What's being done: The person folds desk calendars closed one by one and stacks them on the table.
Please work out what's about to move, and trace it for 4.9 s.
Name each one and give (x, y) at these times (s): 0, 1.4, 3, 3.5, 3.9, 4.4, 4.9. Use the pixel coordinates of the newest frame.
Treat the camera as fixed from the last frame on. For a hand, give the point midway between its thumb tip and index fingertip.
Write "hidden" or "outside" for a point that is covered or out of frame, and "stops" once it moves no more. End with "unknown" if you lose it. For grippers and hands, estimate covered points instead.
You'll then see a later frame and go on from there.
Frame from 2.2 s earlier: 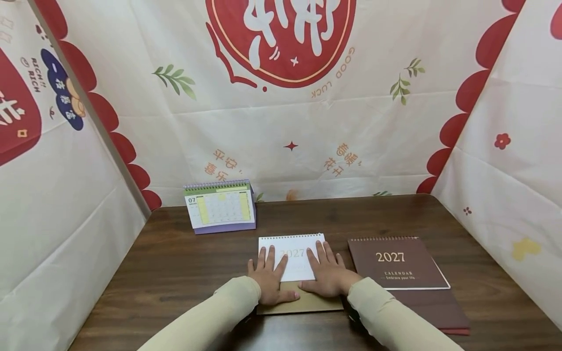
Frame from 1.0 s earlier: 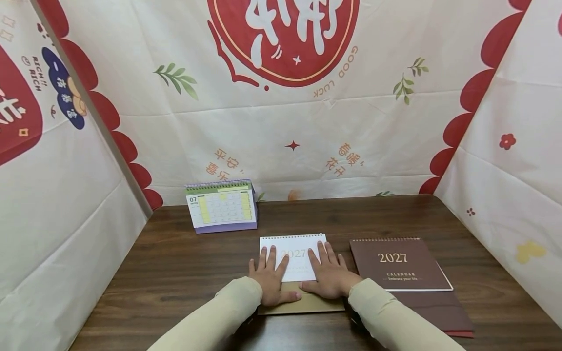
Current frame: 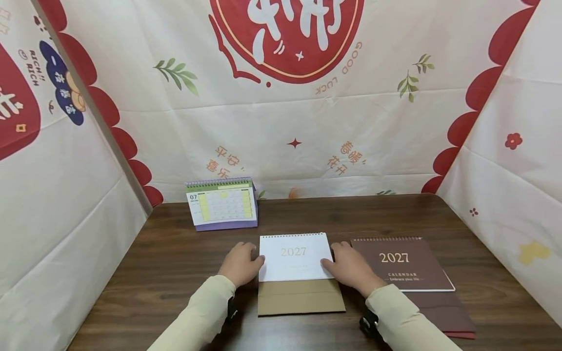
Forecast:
white desk calendar with tan base: (299, 273) (299, 263) (404, 271) stops
left hand: (269, 254) (269, 258) (384, 276) (379, 279) (382, 283) (374, 284) (309, 264)

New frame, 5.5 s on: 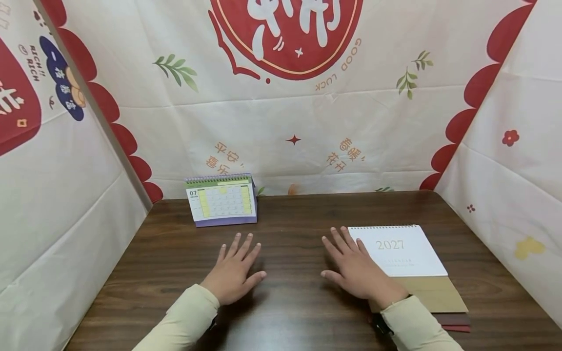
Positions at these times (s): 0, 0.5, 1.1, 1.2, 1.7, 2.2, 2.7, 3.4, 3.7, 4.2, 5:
purple desk calendar: (222, 201) (222, 201) (222, 201) (222, 201) (222, 201) (222, 200) (224, 203) (224, 206) (225, 206) (225, 210) (224, 212)
left hand: (271, 259) (229, 243) (187, 213) (190, 208) (194, 196) (202, 197) (205, 200) (207, 198) (209, 197) stops
right hand: (331, 253) (323, 252) (294, 225) (292, 220) (277, 202) (261, 196) (259, 201) (256, 211) (255, 217) (252, 224) (247, 228)

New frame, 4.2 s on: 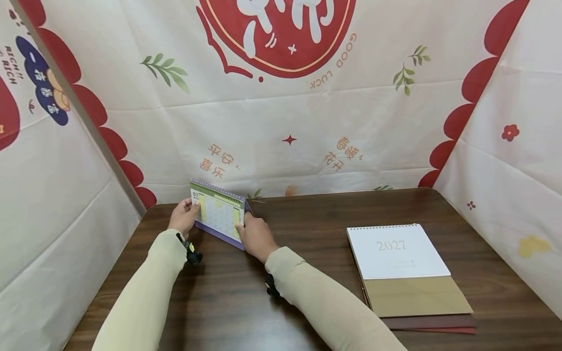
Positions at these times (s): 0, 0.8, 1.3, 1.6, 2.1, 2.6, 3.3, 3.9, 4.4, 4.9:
left hand: (205, 199) (207, 199) (208, 199) (208, 198) (205, 188) (210, 190) stops
right hand: (248, 227) (243, 232) (243, 232) (241, 235) (254, 224) (246, 215) (241, 207) stops

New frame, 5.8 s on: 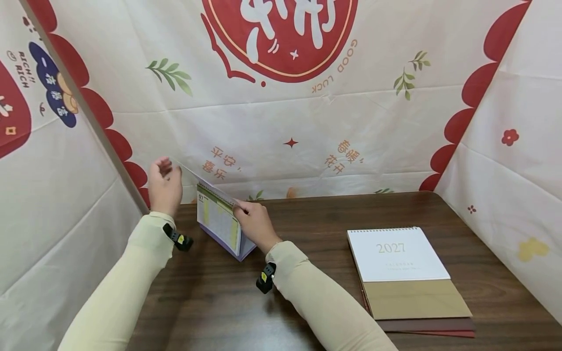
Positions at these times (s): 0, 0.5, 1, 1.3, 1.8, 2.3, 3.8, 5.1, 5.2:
left hand: (181, 160) (195, 143) (207, 201) (215, 200) (213, 185) (212, 182) (215, 201) (215, 212) (215, 212)
right hand: (241, 202) (240, 202) (242, 203) (242, 203) (242, 203) (242, 203) (246, 225) (251, 226) (253, 226)

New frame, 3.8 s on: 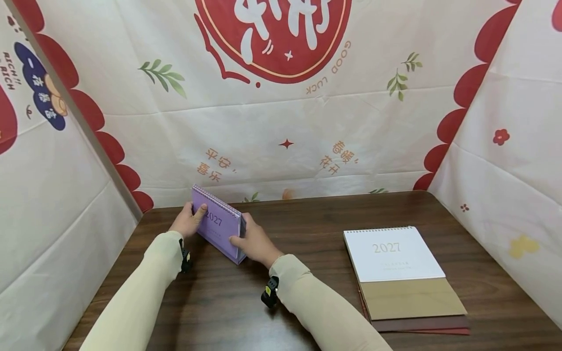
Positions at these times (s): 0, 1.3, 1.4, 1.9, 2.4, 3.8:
purple desk calendar: (218, 224) (217, 226) (217, 226) (218, 226) (220, 224) (278, 223)
left hand: (210, 203) (211, 214) (210, 214) (210, 214) (209, 217) (254, 233)
right hand: (241, 227) (247, 228) (249, 228) (242, 242) (248, 240) (320, 224)

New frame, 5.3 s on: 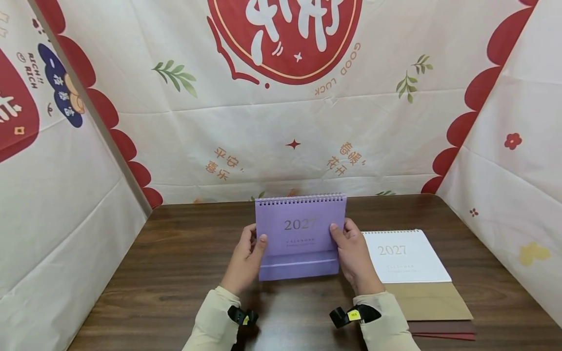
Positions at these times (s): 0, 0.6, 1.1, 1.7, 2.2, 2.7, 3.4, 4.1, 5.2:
purple desk calendar: (299, 237) (293, 240) (294, 257) (294, 262) (295, 264) stops
left hand: (276, 232) (271, 231) (273, 247) (274, 255) (274, 259) (273, 259) (272, 261) (270, 257) (298, 256)
right hand: (339, 221) (333, 222) (335, 237) (331, 247) (329, 250) (330, 249) (330, 255) (330, 251) (309, 250)

